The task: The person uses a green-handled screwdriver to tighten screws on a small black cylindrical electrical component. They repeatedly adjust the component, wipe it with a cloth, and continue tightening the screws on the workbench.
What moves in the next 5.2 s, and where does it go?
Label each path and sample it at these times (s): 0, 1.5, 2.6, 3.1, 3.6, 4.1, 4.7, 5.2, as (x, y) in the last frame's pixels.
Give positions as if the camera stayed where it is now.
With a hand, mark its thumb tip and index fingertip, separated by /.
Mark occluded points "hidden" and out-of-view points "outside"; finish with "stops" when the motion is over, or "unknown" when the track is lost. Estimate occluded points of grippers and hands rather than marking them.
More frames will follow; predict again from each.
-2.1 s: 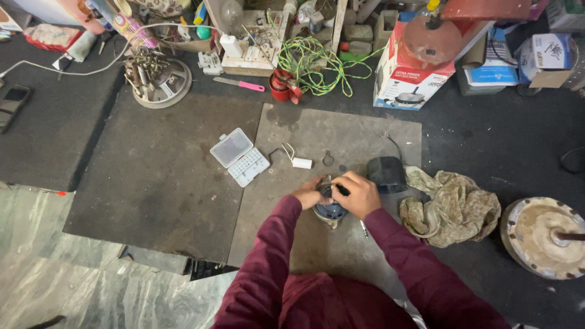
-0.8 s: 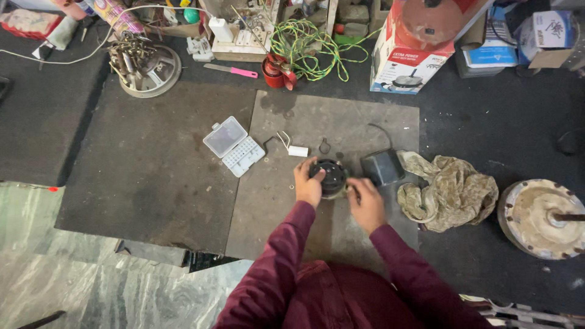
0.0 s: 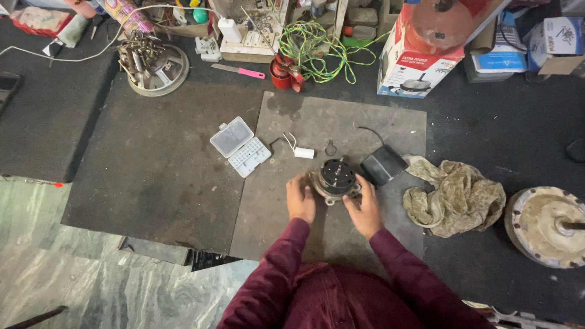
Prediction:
small black round motor with metal flange: (335, 179) (319, 181) (330, 186) (335, 185) (333, 187) (332, 189) (316, 184) (320, 188)
left hand: (307, 187)/(303, 175) (306, 177)/(298, 177) (319, 180)/(314, 169) (330, 183)/(322, 168) (332, 187)/(313, 174) (331, 191)/(313, 176) (297, 184)/(302, 172) (310, 184)/(310, 170)
right hand: (346, 198)/(358, 175) (356, 210)/(352, 192) (364, 191)/(364, 182) (343, 195)/(350, 178) (350, 186)/(350, 179) (351, 188)/(348, 179) (337, 194)/(346, 174) (340, 194)/(353, 170)

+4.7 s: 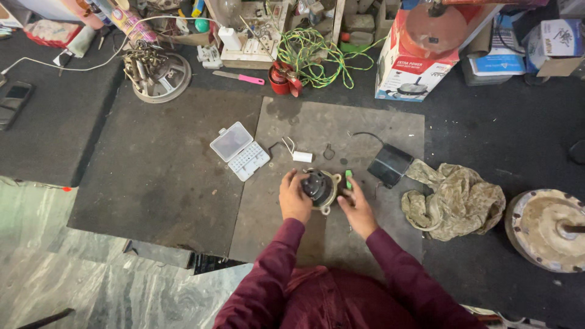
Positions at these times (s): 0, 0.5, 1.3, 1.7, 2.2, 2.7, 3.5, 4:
black cylindrical motor cover with cord: (390, 165) (390, 165) (390, 165) (390, 165) (370, 159) (391, 155) (382, 155) (382, 155)
left hand: (301, 188)/(305, 176) (313, 188)/(313, 174) (328, 200)/(320, 172) (328, 199)/(324, 178) (329, 199)/(325, 178) (331, 200)/(327, 179) (313, 182)/(306, 167) (302, 179)/(300, 166)
right hand: (341, 198)/(349, 178) (343, 199)/(356, 175) (338, 198)/(326, 176) (380, 177)/(403, 166) (363, 181)/(373, 187) (375, 172)/(380, 171) (371, 197)/(374, 189) (362, 193)/(364, 186)

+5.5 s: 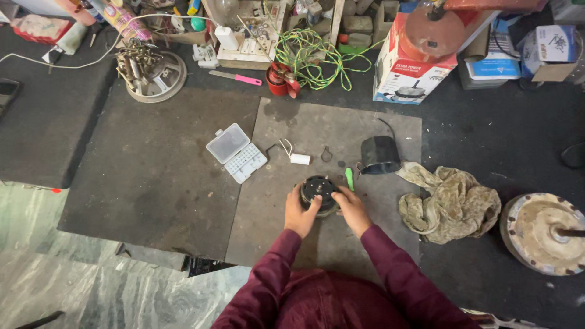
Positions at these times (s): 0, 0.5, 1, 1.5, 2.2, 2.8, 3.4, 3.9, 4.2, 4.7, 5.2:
small black round motor with metal flange: (319, 195) (324, 195) (326, 198) (315, 202) (315, 202) (315, 202) (335, 197) (320, 198) (320, 198) (322, 192) (330, 196)
clear plastic screwdriver bit case: (237, 154) (237, 154) (237, 154) (237, 154) (223, 160) (230, 180) (241, 176) stops
dirty beige cloth: (451, 204) (451, 204) (451, 204) (451, 204) (451, 204) (451, 204) (451, 204) (420, 193) (380, 184) (483, 174) (461, 190)
long thin metal screw: (371, 191) (371, 191) (371, 191) (371, 191) (371, 191) (371, 191) (371, 191) (371, 191) (371, 191) (371, 191) (409, 171)
left hand: (319, 199)/(302, 185) (331, 206)/(307, 182) (280, 189)/(275, 183) (290, 189)/(287, 187) (239, 190)/(233, 187) (260, 209)/(256, 200) (348, 207)/(341, 186) (375, 224)/(378, 199) (361, 208)/(362, 192) (346, 189)/(348, 177) (338, 194)/(336, 188)
right hand: (336, 195)/(333, 190) (342, 197)/(338, 186) (340, 194)/(342, 184) (328, 185)/(324, 172) (251, 196)/(243, 176) (261, 216)/(255, 203) (369, 208)/(378, 191) (403, 206)/(416, 190) (373, 202)/(395, 185) (472, 184)/(512, 177) (402, 175)/(412, 167)

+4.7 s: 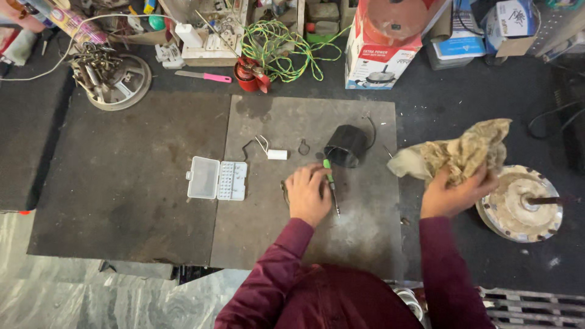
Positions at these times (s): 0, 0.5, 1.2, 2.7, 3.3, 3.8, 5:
dirty beige cloth: (457, 155) (432, 178) stops
long thin metal screw: (388, 154) (387, 159) (340, 186) (331, 189) (321, 185) (317, 185) (326, 194)
left hand: (326, 184)/(327, 172) (319, 189)/(317, 183) (318, 201)/(310, 181) (311, 204)/(292, 179) (307, 196)/(294, 178) (306, 197)/(293, 179) (316, 199)/(300, 180)
right hand: (448, 166)/(484, 156) (382, 162)/(391, 153) (342, 186)/(345, 175) (330, 196)/(341, 177) (325, 185)/(334, 173) (322, 184)/(330, 174) (324, 192)/(323, 185)

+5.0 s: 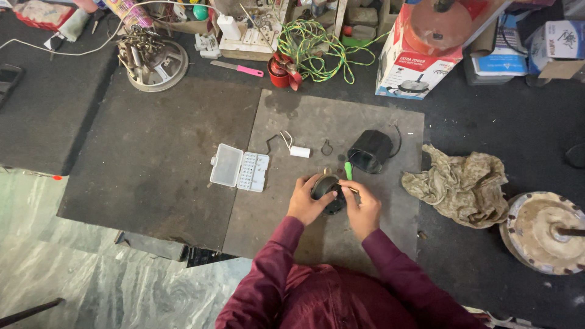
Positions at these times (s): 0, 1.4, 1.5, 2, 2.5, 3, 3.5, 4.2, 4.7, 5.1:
small black round motor with metal flange: (328, 194) (328, 198) (327, 196) (325, 192) (322, 188) (327, 191) (332, 193) (335, 204) (330, 196) (332, 197)
black cylindrical motor cover with cord: (369, 152) (369, 152) (369, 152) (369, 152) (369, 152) (369, 152) (369, 152) (369, 152) (372, 147) (411, 134)
left hand: (334, 195)/(321, 174) (336, 210)/(325, 185) (332, 209)/(324, 185) (325, 208)/(324, 185) (326, 204)/(326, 175) (318, 181)/(311, 167) (319, 200)/(327, 174) (332, 214)/(333, 184) (327, 196)/(320, 179) (330, 195)/(321, 177)
right hand: (344, 189)/(344, 181) (343, 204)/(340, 190) (341, 204)/(338, 190) (338, 196)/(339, 177) (338, 192)/(340, 183) (347, 198)/(345, 192) (331, 209)/(348, 181) (337, 216)/(338, 180) (374, 166)/(395, 153) (399, 151)/(406, 144)

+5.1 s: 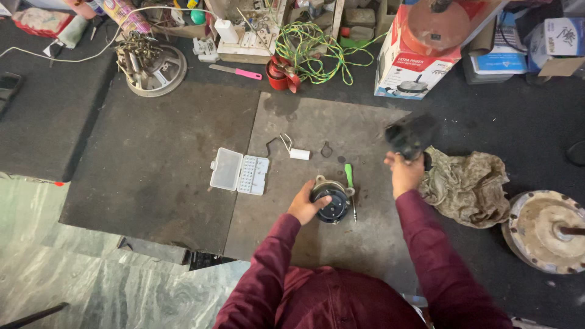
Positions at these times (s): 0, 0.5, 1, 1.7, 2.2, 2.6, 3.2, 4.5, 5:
small black round motor with metal flange: (331, 201) (335, 200) (336, 199) (331, 200) (330, 200) (331, 200) (326, 192) (324, 176) (324, 178)
black cylindrical motor cover with cord: (409, 137) (407, 120) stops
left hand: (329, 199)/(320, 181) (335, 199)/(319, 180) (336, 198)/(320, 179) (335, 198)/(318, 179) (336, 197)/(319, 177) (335, 203)/(320, 176) (329, 183)/(326, 169) (324, 168)/(318, 155) (324, 167)/(315, 155)
right hand: (398, 154)/(404, 147) (361, 170)/(361, 161) (363, 165)/(362, 160) (337, 192)/(337, 184) (335, 192)/(335, 186) (336, 191)/(337, 185) (328, 172)/(329, 167) (324, 162)/(328, 157) (326, 161)/(331, 155)

